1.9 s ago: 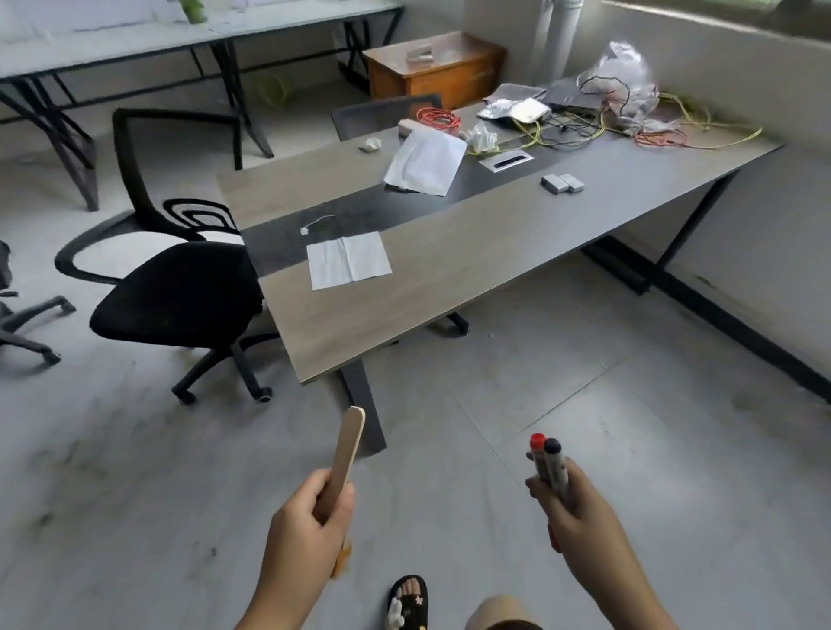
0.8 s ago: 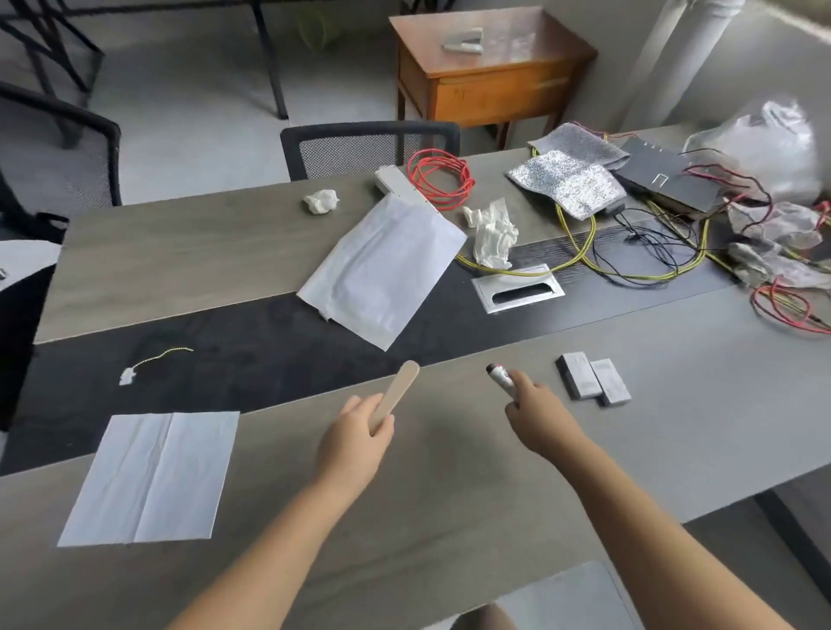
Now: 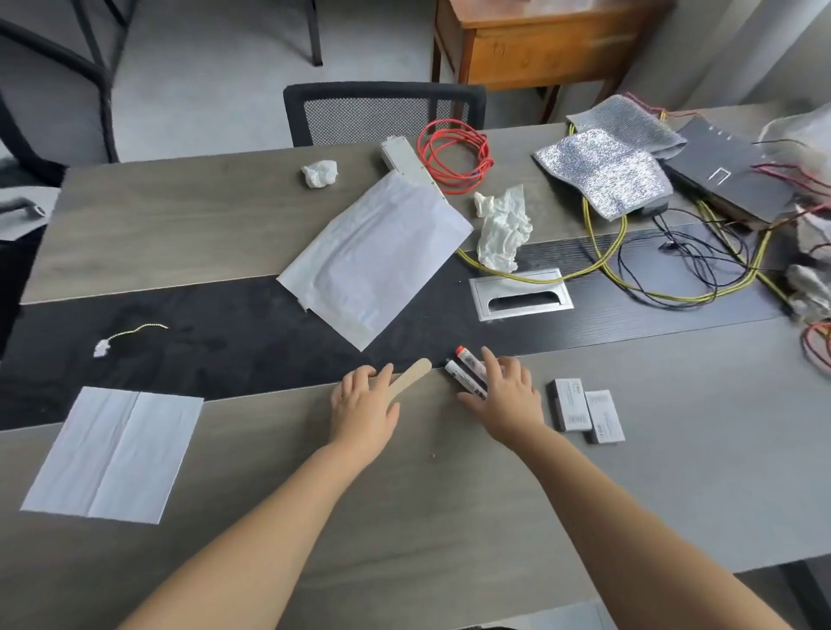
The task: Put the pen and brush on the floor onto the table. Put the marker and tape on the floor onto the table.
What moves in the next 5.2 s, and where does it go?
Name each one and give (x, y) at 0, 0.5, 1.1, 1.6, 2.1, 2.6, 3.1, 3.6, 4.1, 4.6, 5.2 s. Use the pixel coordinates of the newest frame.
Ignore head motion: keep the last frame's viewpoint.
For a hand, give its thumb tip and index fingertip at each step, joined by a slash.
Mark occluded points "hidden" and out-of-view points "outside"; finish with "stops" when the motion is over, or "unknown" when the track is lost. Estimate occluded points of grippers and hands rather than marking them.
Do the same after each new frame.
white marker with black cap: (467, 382) (489, 436) hidden hidden hidden hidden hidden hidden hidden hidden hidden
white marker with red cap: (476, 368) (500, 425) hidden hidden hidden hidden hidden hidden hidden hidden hidden
wooden paintbrush with orange bristles: (399, 384) (382, 434) hidden hidden hidden hidden hidden hidden hidden hidden hidden
left hand: (393, 393)/(386, 356) (327, 623)/(313, 574) unknown
right hand: (462, 386)/(488, 342) (464, 567)/(453, 518) outside unknown

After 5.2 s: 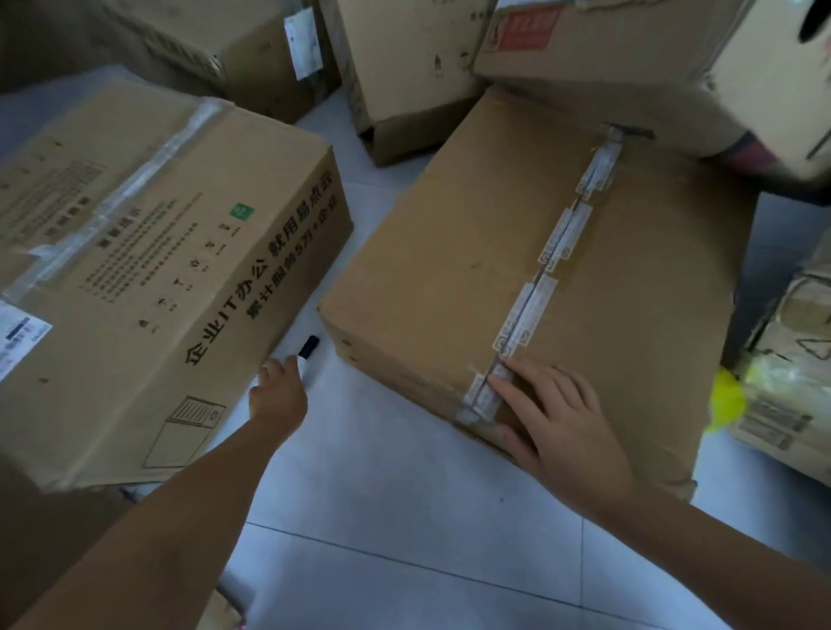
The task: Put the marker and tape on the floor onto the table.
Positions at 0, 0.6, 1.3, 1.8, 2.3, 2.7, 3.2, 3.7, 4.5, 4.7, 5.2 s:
white marker with black cap: (297, 362) (314, 381) (458, 395) (457, 421) hidden hidden hidden hidden hidden hidden hidden
roll of yellow tape: (725, 399) (725, 399) (691, 390) (733, 453) hidden hidden hidden hidden hidden hidden hidden
left hand: (292, 388)/(284, 356) (321, 393)/(319, 394) (446, 411)/(462, 413) (449, 439)/(464, 436) unknown
right hand: (499, 415)/(495, 375) (506, 415)/(498, 377) (683, 407)/(723, 386) (707, 441)/(750, 439) unknown

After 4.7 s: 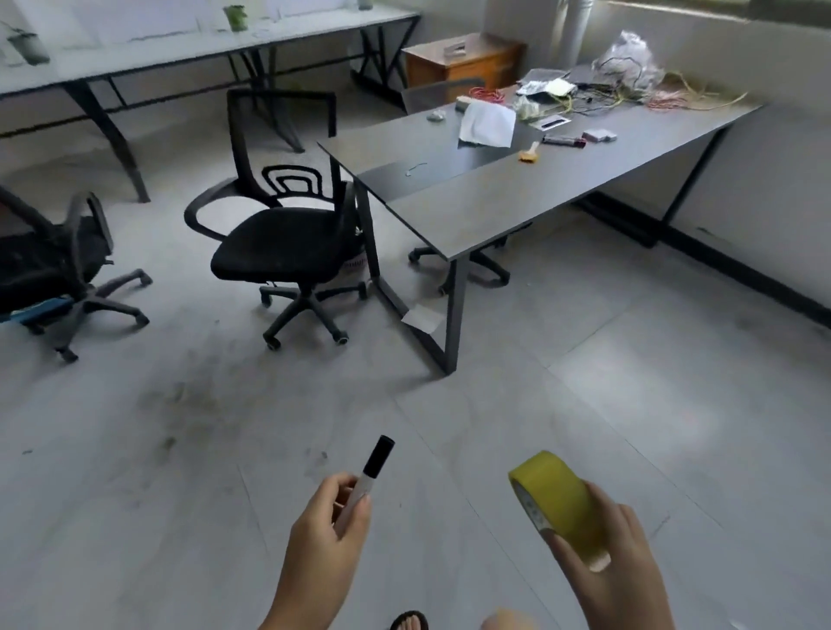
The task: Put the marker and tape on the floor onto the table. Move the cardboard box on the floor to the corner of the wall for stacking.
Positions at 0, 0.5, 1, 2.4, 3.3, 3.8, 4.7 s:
white marker with black cap: (362, 487) (491, 263) (532, 179) (562, 151) (567, 141) (567, 141) hidden
roll of yellow tape: (558, 508) (624, 287) (631, 179) (571, 113) (576, 118) (576, 118) hidden
left hand: (371, 500)/(375, 483) (496, 270)/(500, 263) (535, 184)/(541, 177) (564, 165)/(561, 144) (595, 106)/(584, 106) (635, 151)/(620, 148) (696, 358)/(712, 329)
right hand: (539, 543)/(562, 483) (613, 302)/(630, 273) (623, 188)/(636, 171) (579, 126)/(571, 117) (636, 87)/(621, 96) (633, 114)/(613, 115) (608, 260)/(598, 257)

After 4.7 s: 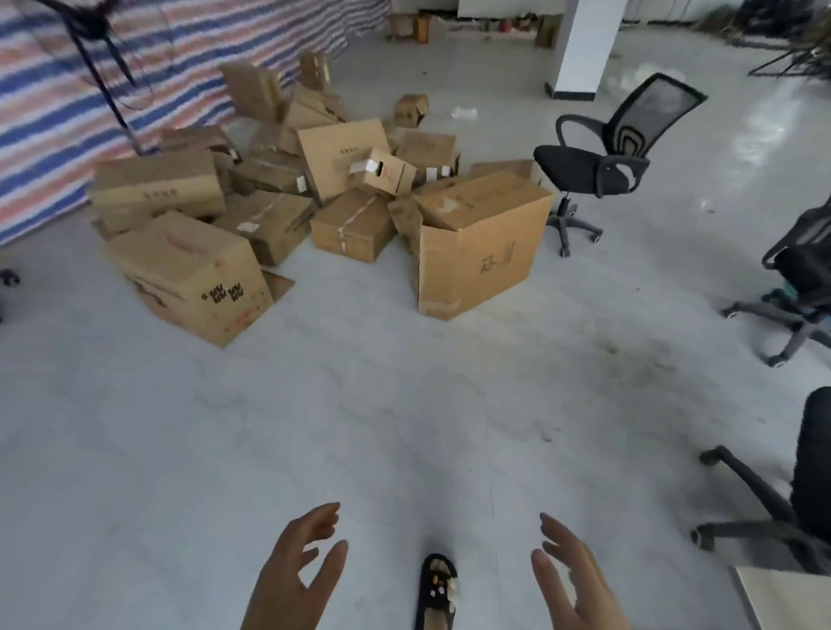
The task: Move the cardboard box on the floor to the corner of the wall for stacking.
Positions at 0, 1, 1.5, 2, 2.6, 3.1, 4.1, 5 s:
cardboard box with red-printed tape: (192, 275) (192, 275) (192, 275) (192, 275) (192, 275) (181, 266) outside outside
left hand: (344, 549)/(350, 514) (213, 242)/(210, 221) (188, 197)/(180, 181) (154, 198)/(147, 192) (160, 262)/(147, 271) (163, 273)/(161, 283) (44, 187)/(37, 204) (129, 400)/(137, 428)
right hand: (527, 547)/(537, 517) (281, 196)/(290, 200) (253, 166)/(252, 166) (206, 164)/(206, 168) (219, 223)/(225, 225) (222, 230)/(224, 230) (67, 130)/(51, 126) outside

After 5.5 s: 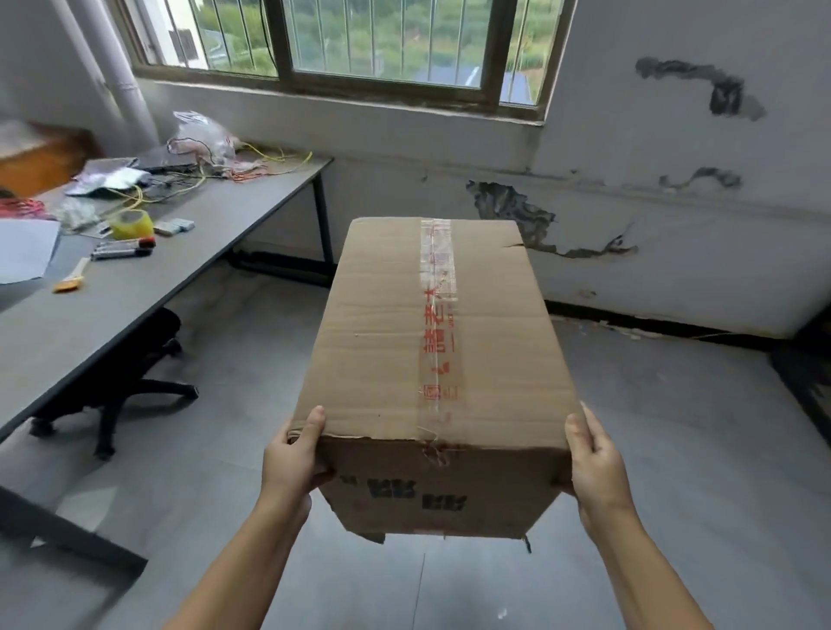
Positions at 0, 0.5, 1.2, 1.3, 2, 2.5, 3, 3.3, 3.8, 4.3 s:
cardboard box with red-printed tape: (439, 368) (401, 258) (369, 216) (366, 217) (353, 256) (354, 257) (349, 248) stops
left hand: (324, 408)/(326, 406) (323, 260)/(317, 264) (313, 211)/(313, 216) (313, 215)/(314, 218) (313, 263)/(312, 264) (312, 269)/(310, 271) (309, 217)/(308, 214) (293, 172)/(298, 167) (297, 170)/(300, 152) (305, 199)/(324, 191)
right hand: (573, 414)/(570, 398) (473, 261)/(478, 260) (407, 214)/(412, 214) (400, 215)/(403, 212) (382, 271)/(386, 270) (376, 283)/(383, 280) (363, 224)/(371, 223) (343, 175)/(352, 176) (341, 190)/(360, 188) (301, 238)/(320, 231)

